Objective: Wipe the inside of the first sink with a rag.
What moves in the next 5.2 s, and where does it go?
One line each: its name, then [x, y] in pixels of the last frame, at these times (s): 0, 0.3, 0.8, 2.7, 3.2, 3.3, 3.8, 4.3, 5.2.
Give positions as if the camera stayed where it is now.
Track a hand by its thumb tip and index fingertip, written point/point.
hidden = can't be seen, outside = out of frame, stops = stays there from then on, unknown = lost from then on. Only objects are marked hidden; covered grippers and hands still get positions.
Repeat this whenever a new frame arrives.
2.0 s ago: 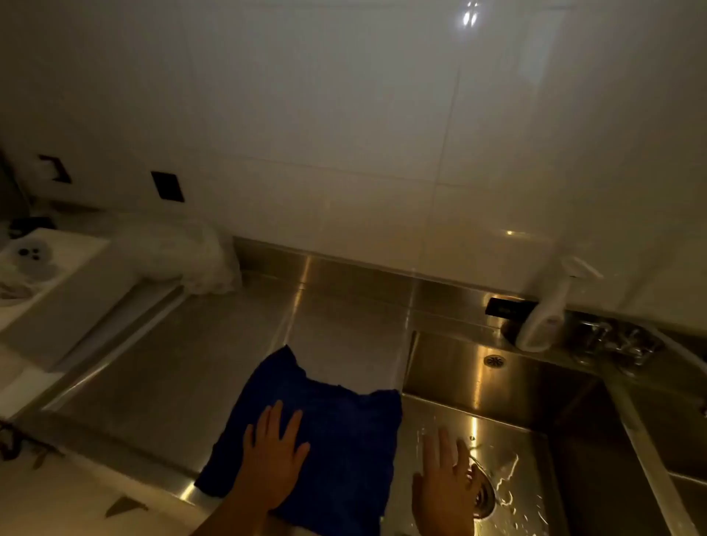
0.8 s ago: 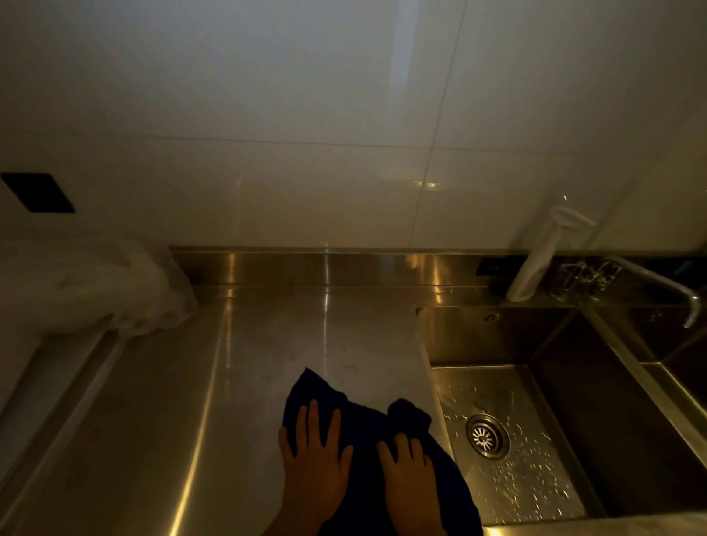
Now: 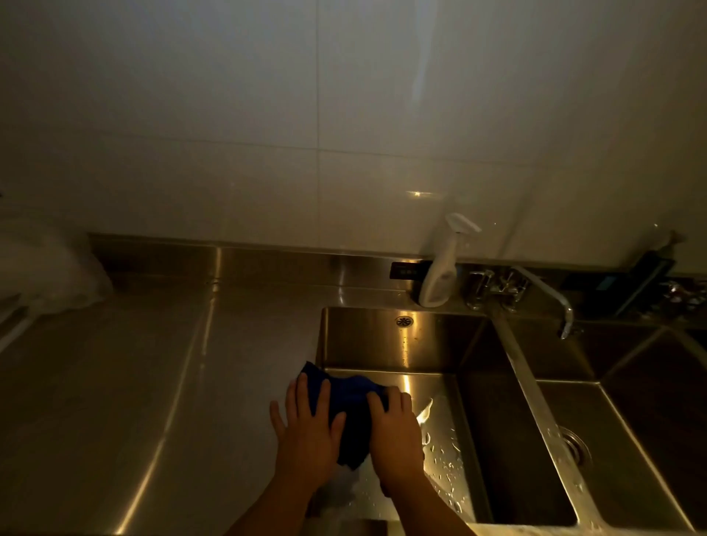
blue rag: [351, 411] [388, 414] [441, 422] [438, 434] [454, 483] [453, 481] [438, 444] [424, 384] [449, 477]
left hand: [336, 410]/[321, 375] [363, 401]/[343, 376] [395, 407]/[378, 384] [367, 429]/[354, 415] unknown
right hand: [362, 459]/[367, 417] [390, 433]/[393, 392] [455, 427]/[444, 393] [425, 456]/[422, 423] [444, 523]/[434, 497] [505, 504]/[491, 479] [419, 471]/[422, 441] [405, 389]/[412, 374] [438, 445]/[436, 485]

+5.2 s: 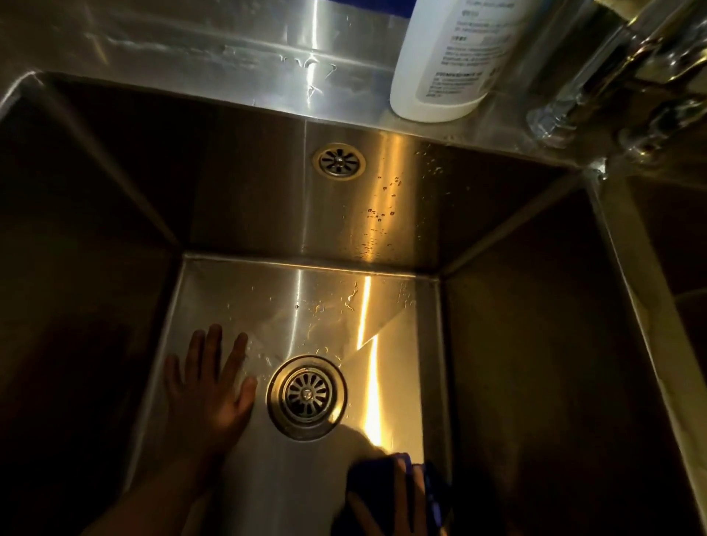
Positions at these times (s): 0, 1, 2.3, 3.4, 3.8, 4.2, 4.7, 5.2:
blue rag: [392, 497] [370, 291] [405, 291] [214, 476] [175, 522] [180, 512] [221, 378] [234, 275]
left hand: [249, 381]/[240, 341] [250, 377]/[239, 338] [249, 376]/[239, 336] [221, 505]/[233, 446] [228, 507]/[220, 451] [263, 461]/[222, 423] [287, 420]/[245, 379] [272, 287]/[245, 256]
right hand: [382, 432]/[365, 502] [338, 292]/[350, 275] [392, 293]/[407, 277] [257, 451]/[273, 404] [353, 427]/[379, 380] [351, 436]/[371, 392] [355, 431]/[374, 397] [354, 432]/[371, 399]

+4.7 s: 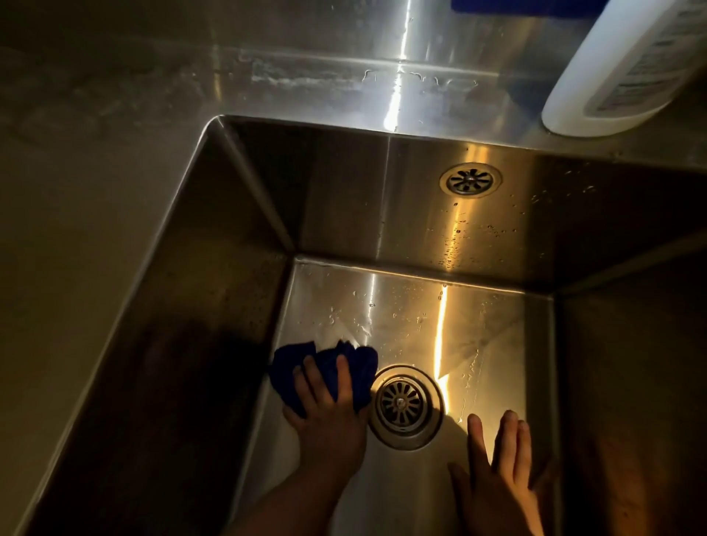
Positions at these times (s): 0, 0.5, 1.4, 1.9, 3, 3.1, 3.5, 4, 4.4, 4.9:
blue rag: [323, 376] [337, 280] [512, 355] [501, 323] [410, 296] [391, 294] [327, 286] [335, 300] [333, 302] [335, 453]
left hand: [382, 425]/[343, 379] [371, 294]/[347, 262] [509, 408]/[490, 320] [348, 345]/[337, 311] [335, 348]/[318, 308] [330, 346]/[313, 307] [322, 347]/[308, 299] [355, 307]/[346, 264] [354, 309]/[347, 265] [339, 500]/[345, 447]
right hand: [452, 451]/[471, 417] [450, 451]/[467, 418] [511, 344]/[511, 334] [483, 349]/[496, 302] [387, 323]/[398, 283] [369, 323]/[377, 280] [310, 329]/[298, 281] [490, 384]/[503, 343] [470, 384]/[484, 346] [471, 398]/[482, 353]

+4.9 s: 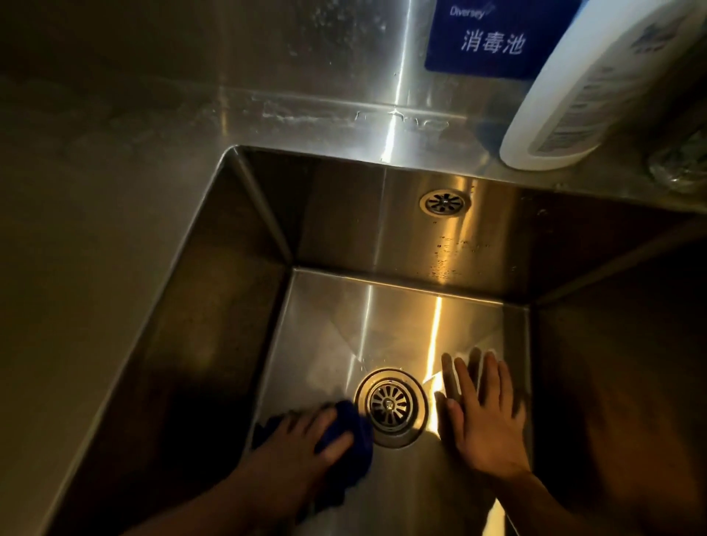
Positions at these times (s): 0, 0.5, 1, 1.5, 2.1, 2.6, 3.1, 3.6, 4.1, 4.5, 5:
blue rag: [326, 448] [318, 491] [303, 389] [322, 296] [357, 517] [355, 402] [383, 302] [457, 484] [447, 429] [465, 318] [390, 475]
left hand: [329, 490]/[336, 443] [313, 535]/[342, 482] [313, 416]/[303, 369] [325, 308]/[316, 279] [351, 533]/[379, 499] [349, 444]/[368, 396] [369, 310]/[371, 280] [354, 365]/[344, 336] [341, 374]/[342, 338] [342, 373]/[341, 335] [334, 365]/[332, 328]
right hand: [451, 397]/[463, 357] [448, 415]/[458, 377] [454, 415]/[467, 379] [455, 412]/[474, 377] [454, 412]/[469, 374] [453, 414]/[470, 375] [443, 377]/[470, 346] [450, 506]/[466, 446] [434, 490]/[437, 419] [448, 333]/[465, 305] [375, 492]/[394, 437]

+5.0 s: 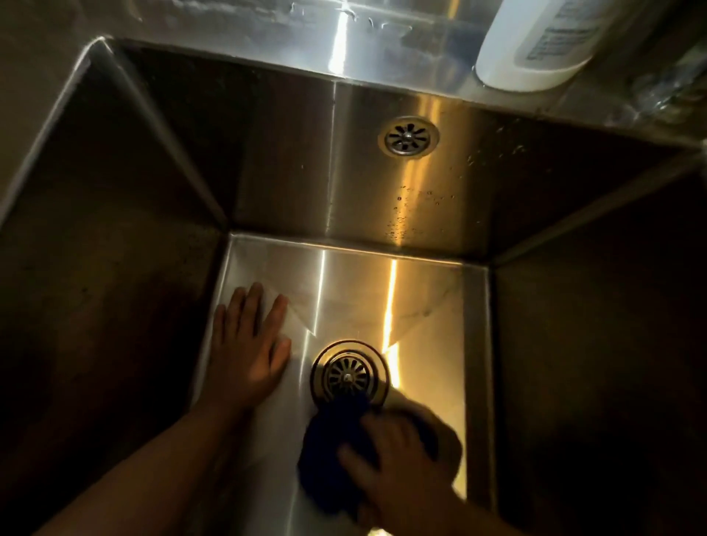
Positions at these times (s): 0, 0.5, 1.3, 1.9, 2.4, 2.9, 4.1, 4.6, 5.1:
blue rag: [351, 453] [335, 477] [396, 266] [422, 488] [334, 465] [234, 438] [261, 318] [315, 284] [454, 303]
left hand: [284, 341]/[280, 301] [280, 346]/[271, 305] [279, 346]/[271, 303] [279, 345]/[271, 306] [278, 343]/[264, 305] [310, 527]/[282, 473] [308, 330]/[283, 297] [335, 282]/[325, 250] [469, 322]/[464, 268]
right hand: [336, 474]/[355, 412] [322, 490]/[337, 418] [385, 271]/[395, 240] [427, 508]/[415, 455] unknown

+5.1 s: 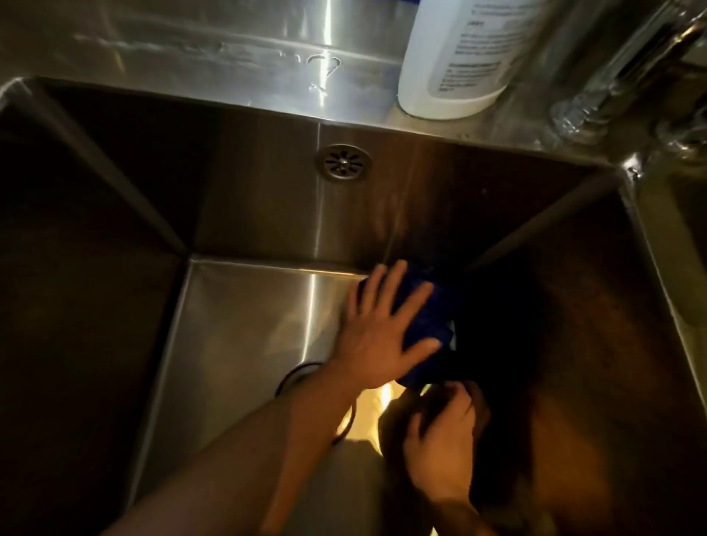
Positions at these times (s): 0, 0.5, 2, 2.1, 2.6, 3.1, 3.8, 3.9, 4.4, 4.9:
blue rag: [414, 320] [397, 318] [207, 383] [197, 433] [278, 425] [364, 415] [315, 395] [316, 396] [277, 449] [320, 406]
left hand: [429, 340]/[422, 285] [246, 342]/[233, 305] [242, 427]/[223, 355] [230, 507]/[222, 399] unknown
right hand: [417, 414]/[445, 380] [384, 330]/[397, 295] [401, 399]/[414, 357] [402, 404]/[417, 364] [368, 413]/[384, 373] [336, 425]/[348, 376] [292, 415]/[304, 381] [291, 414]/[302, 381] outside/[258, 491] [305, 425]/[315, 386]

